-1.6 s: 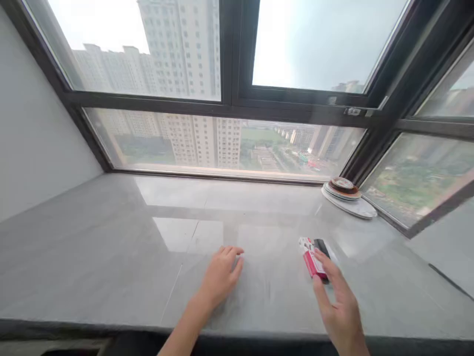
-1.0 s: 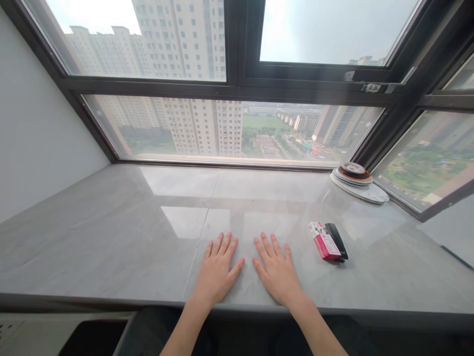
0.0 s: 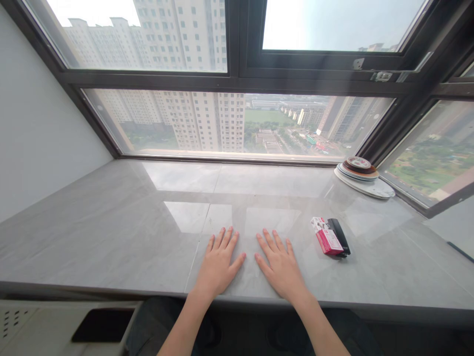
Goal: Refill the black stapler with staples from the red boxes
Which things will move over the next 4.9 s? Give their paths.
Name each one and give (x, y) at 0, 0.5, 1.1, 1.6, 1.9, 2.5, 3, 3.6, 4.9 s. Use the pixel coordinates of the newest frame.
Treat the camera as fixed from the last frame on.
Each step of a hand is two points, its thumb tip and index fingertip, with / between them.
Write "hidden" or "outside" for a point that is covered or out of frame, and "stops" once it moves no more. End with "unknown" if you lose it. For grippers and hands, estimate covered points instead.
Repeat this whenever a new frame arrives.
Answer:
black stapler: (339, 237) (339, 237) (339, 237) (339, 237) (339, 237) (339, 237) (302, 236) (267, 236) (269, 239)
small white patterned box: (318, 223) (318, 223) (318, 223) (318, 223) (318, 223) (318, 223) (286, 223) (239, 222) (238, 218)
left hand: (242, 254)/(241, 232) (243, 254)/(241, 233) (243, 254)/(241, 233) (243, 254)/(241, 233) (243, 254)/(241, 233) (242, 254)/(240, 233) (242, 254)/(241, 233) (249, 242)/(240, 224) (242, 243)/(243, 233)

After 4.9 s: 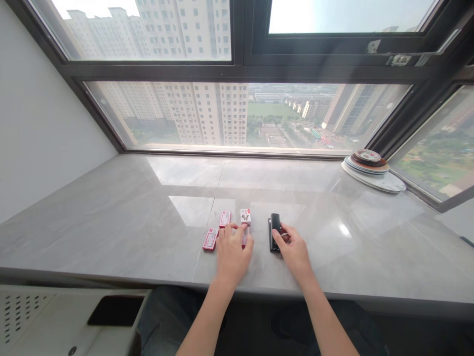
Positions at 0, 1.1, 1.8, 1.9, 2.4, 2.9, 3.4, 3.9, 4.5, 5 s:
red staple box: (245, 237) (261, 254) (257, 252) (259, 251) (261, 254) (257, 253) (257, 251) (254, 252) (247, 252) (256, 249)
left hand: (248, 236)/(249, 226) (255, 263)/(254, 239) (252, 262)/(251, 248) (252, 261)/(251, 249) (246, 261)/(249, 246) (246, 261)/(249, 246) (246, 259)/(249, 246) (248, 260)/(249, 245) (244, 260)/(248, 239) (240, 251)/(239, 246)
right hand: (275, 232)/(277, 224) (297, 219)/(286, 217) (264, 245)/(268, 257) (267, 245)/(271, 257) (267, 237)/(266, 237) (254, 231)/(252, 238) (287, 222)/(282, 227) (255, 230)/(251, 236) (244, 250)/(242, 254) (272, 248)/(275, 253)

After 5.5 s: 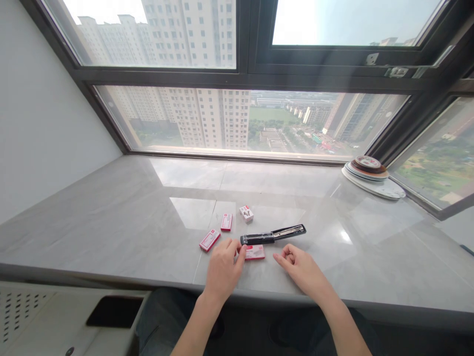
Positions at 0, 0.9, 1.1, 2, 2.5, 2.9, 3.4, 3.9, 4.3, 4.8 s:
black stapler: (272, 236) (259, 234) (254, 233) (258, 234) (267, 241) (263, 244) (215, 229) (196, 220) stops
red staple box: (255, 252) (255, 252) (255, 252) (223, 244) hidden hidden hidden hidden (185, 226) (185, 226)
red staple box: (227, 222) (227, 222) (227, 222) (227, 222) (235, 215) hidden hidden hidden (181, 211) (181, 211)
small white patterned box: (247, 213) (247, 213) (247, 213) (247, 213) (248, 214) (244, 222) (207, 218) (189, 210) stops
left hand: (245, 248)/(245, 255) (256, 261)/(255, 242) (256, 261)/(254, 242) (230, 245)/(226, 220) (254, 231)/(248, 209) (248, 235)/(252, 227) (207, 226)/(213, 219) (184, 213)/(190, 207) (239, 238)/(243, 225) (253, 246)/(253, 227)
right hand: (277, 254)/(284, 262) (265, 230)/(264, 224) (254, 236)/(253, 230) (261, 236)/(258, 231) (264, 232)/(263, 225) (261, 247)/(266, 234) (213, 241)/(211, 236) (198, 226)/(202, 216) (271, 243)/(271, 224) unknown

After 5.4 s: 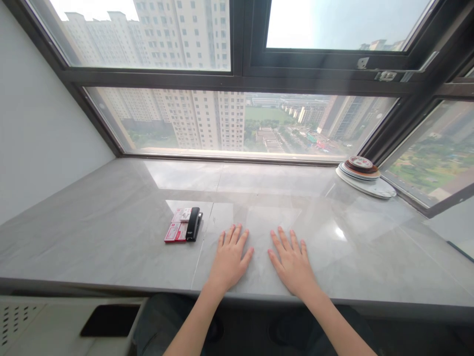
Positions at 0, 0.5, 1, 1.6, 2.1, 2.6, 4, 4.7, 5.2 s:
black stapler: (193, 224) (193, 224) (193, 224) (193, 224) (193, 224) (193, 224) (193, 224) (196, 223) (245, 231)

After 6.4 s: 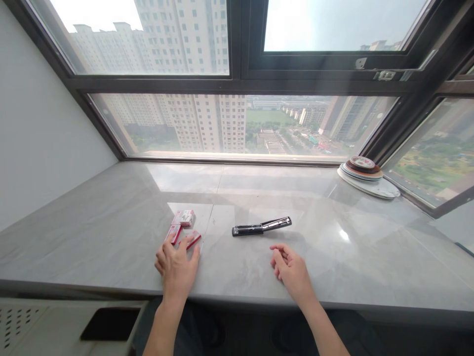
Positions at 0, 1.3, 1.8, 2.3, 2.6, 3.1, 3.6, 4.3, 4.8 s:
red staple box: (191, 240) (255, 248) (261, 249) (248, 250) (244, 249) (249, 249) (245, 250) (260, 250) (254, 253)
silver strip of staples: hidden hidden hidden hidden hidden hidden hidden (264, 245) (253, 251)
left hand: (193, 245)/(191, 238) (248, 257)/(254, 239) (248, 255)/(247, 243) (249, 256)/(248, 248) (248, 256)/(248, 249) (250, 256)/(248, 249) (248, 255)/(247, 249) (248, 256)/(247, 247) (247, 251)/(254, 244)
right hand: (274, 250)/(271, 250) (270, 238)/(276, 240) (274, 244)/(283, 251) (249, 245)/(250, 248) (251, 247)/(250, 249) (255, 247)/(255, 250) (251, 247)/(253, 252) (272, 243)/(269, 242) (257, 258)/(253, 251)

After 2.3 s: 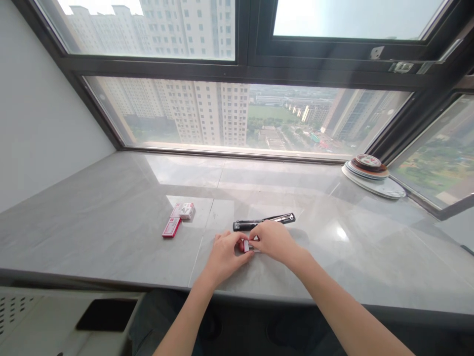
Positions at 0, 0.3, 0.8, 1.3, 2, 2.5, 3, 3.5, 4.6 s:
black stapler: (264, 222) (264, 222) (264, 222) (264, 222) (264, 222) (264, 222) (264, 222) (264, 222) (270, 235)
red staple box: (250, 246) (246, 246) (251, 245) (246, 246) (263, 247) (256, 250) (249, 255) (254, 255) (254, 256)
silver strip of staples: hidden hidden hidden hidden (267, 241) (255, 247) (246, 252) (255, 255) (250, 236)
left hand: (251, 253)/(250, 245) (250, 252)/(250, 245) (252, 252)/(250, 245) (250, 252)/(249, 245) (250, 252)/(249, 243) (249, 247)/(257, 241) (241, 250)/(245, 243) (249, 267)/(249, 260) (251, 244)/(249, 237)
right hand: (252, 242)/(252, 244) (253, 243)/(252, 245) (258, 243)/(257, 246) (253, 244)/(255, 248) (275, 240)/(272, 239) (260, 255)/(255, 248) (264, 249)/(259, 239) (263, 253)/(257, 244) (256, 238)/(253, 233)

